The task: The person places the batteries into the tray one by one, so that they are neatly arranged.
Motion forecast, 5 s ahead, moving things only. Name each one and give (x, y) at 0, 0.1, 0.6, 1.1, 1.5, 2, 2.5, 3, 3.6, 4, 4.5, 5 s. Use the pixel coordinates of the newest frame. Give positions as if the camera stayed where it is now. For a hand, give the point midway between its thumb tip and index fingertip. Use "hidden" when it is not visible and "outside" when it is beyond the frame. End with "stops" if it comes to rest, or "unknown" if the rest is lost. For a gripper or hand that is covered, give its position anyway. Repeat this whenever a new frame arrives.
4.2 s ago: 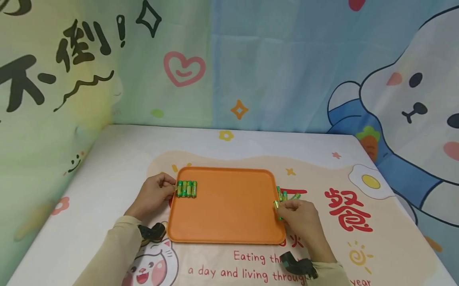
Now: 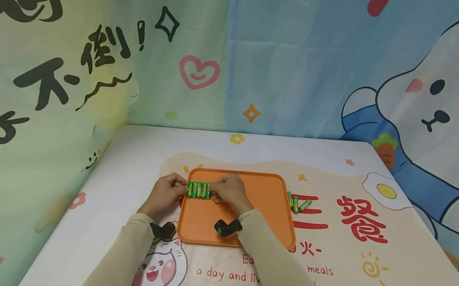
green and gold battery: (305, 206) (305, 206) (305, 206) (305, 206) (305, 206) (304, 204) (307, 206) (301, 204) (287, 199) (273, 197) (257, 194) (239, 191)
right hand: (217, 188) (219, 189) (240, 184) (283, 185) (310, 191) (311, 202) (307, 204) (304, 199) (289, 193) (277, 193) (261, 190) (244, 186)

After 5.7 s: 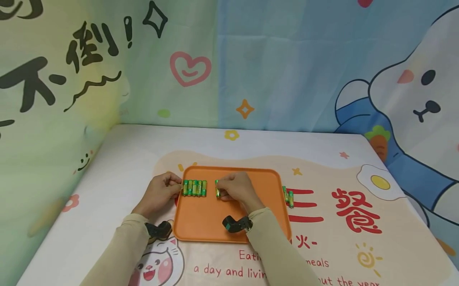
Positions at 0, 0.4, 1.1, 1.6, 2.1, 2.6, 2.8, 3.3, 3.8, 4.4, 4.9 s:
green and gold battery: (218, 189) (214, 189) stops
right hand: (223, 183) (219, 184) (217, 183) (217, 184) (218, 184) (221, 183) (231, 181) (272, 178) (296, 185) (295, 194) (296, 199)

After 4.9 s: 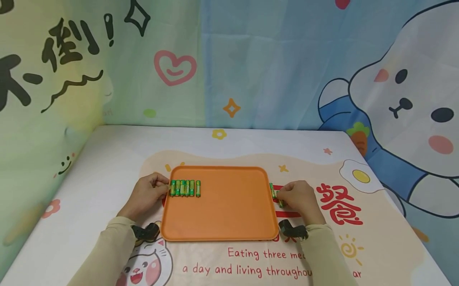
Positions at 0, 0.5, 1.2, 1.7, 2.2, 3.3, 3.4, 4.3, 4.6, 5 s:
green and gold battery: (280, 199) (273, 194) (262, 193) (249, 191) (235, 189) (212, 188) (211, 189) (204, 189) stops
right hand: (282, 195) (275, 190) (265, 187) (252, 184) (240, 182) (217, 182) (216, 182) (209, 182) stops

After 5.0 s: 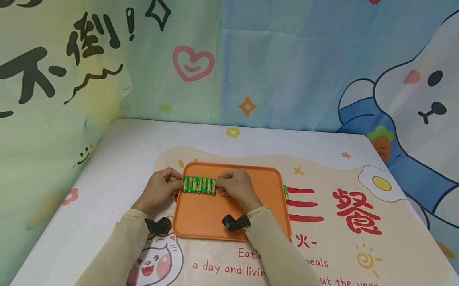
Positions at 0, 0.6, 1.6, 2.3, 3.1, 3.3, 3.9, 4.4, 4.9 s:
green and gold battery: (286, 192) (286, 192) (286, 192) (287, 193) (289, 194) (289, 194) (284, 191) (273, 189) (261, 189)
right hand: (223, 180) (234, 179) (294, 178) (289, 189) (292, 194) (292, 195) (286, 189) (275, 186) (263, 186)

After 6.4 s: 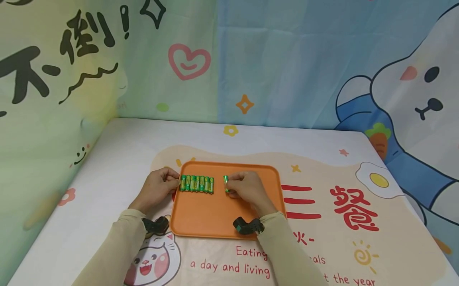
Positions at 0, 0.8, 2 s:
green and gold battery: (227, 184) (219, 184) (216, 186)

